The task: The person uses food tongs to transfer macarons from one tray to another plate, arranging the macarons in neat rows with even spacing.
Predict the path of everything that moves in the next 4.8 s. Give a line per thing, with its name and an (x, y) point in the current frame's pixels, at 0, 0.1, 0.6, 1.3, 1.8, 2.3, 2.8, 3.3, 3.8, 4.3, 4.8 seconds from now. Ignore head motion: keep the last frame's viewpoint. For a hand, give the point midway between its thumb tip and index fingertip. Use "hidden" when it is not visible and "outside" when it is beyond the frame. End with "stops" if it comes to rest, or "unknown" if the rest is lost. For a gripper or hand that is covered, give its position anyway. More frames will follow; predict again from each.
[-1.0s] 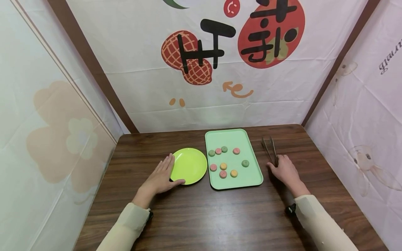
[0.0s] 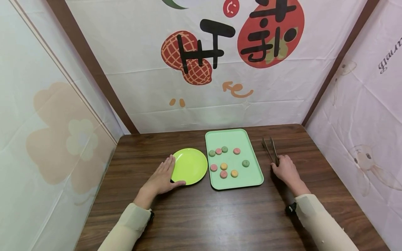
metal food tongs: (271, 151) (271, 151) (270, 150) (270, 149) (262, 148) (256, 152) (254, 154) (253, 155) stops
right hand: (267, 160) (268, 160) (270, 158) (268, 154) (260, 154) (254, 157) (252, 159) stops

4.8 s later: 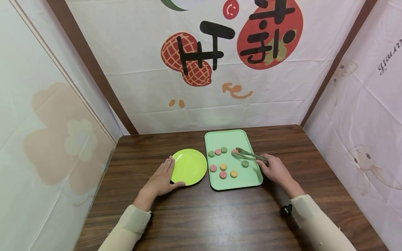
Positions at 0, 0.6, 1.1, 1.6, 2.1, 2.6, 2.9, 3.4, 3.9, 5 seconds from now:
metal food tongs: (251, 156) (248, 155) (244, 155) (240, 155) (234, 155) (230, 156) (225, 157) (220, 157) (214, 158) (204, 159)
pink macaron: (235, 152) (232, 151) (228, 151) (223, 151) (217, 152) (212, 153) (208, 154) (202, 155) (197, 156) (188, 159)
right hand: (249, 160) (246, 158) (243, 158) (238, 159) (232, 159) (227, 159) (224, 160) (217, 161) (213, 163) (203, 161)

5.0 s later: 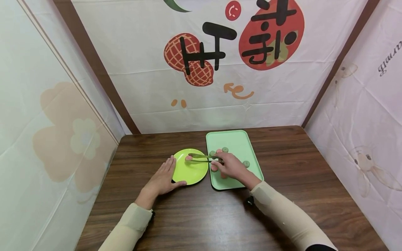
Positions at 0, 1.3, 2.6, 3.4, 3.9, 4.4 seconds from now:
metal food tongs: (205, 158) (199, 160) (196, 159) (196, 159) (197, 158) (200, 157)
right hand: (204, 161) (197, 160) (195, 161) (195, 161) (196, 160) (199, 161)

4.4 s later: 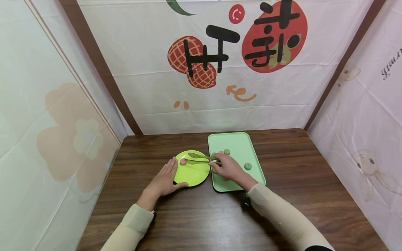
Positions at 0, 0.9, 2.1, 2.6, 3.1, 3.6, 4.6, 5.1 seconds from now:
metal food tongs: (202, 159) (212, 158) (224, 155) (230, 154) (235, 154) (240, 153) stops
right hand: (201, 162) (210, 159) (222, 159) (228, 159) (233, 158) (237, 157) stops

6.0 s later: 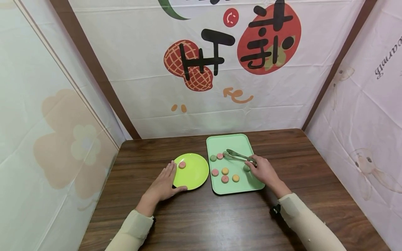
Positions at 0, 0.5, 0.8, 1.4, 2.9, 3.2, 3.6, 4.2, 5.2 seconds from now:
metal food tongs: (241, 157) (240, 156) (240, 156) (239, 156) (231, 158) (228, 158) (226, 159) (220, 161) (213, 163)
green macaron: (225, 154) (225, 154) (225, 152) (224, 152) (215, 155) (213, 156) (210, 157) (204, 159) (197, 161)
right hand: (238, 161) (238, 161) (238, 160) (237, 160) (229, 162) (226, 163) (224, 164) (218, 165) (212, 167)

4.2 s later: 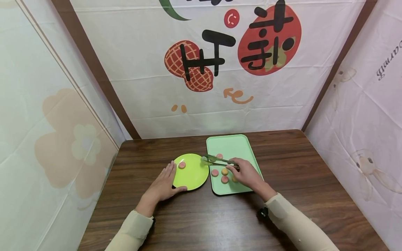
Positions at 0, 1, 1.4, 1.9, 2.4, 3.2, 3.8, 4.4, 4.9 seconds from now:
metal food tongs: (220, 162) (213, 163) (212, 163) (210, 164) (209, 164) (207, 164) stops
green macaron: (204, 160) (197, 162) (196, 162) (194, 163) stops
right hand: (218, 165) (212, 168) (210, 168) (208, 168) (207, 169) (206, 167) stops

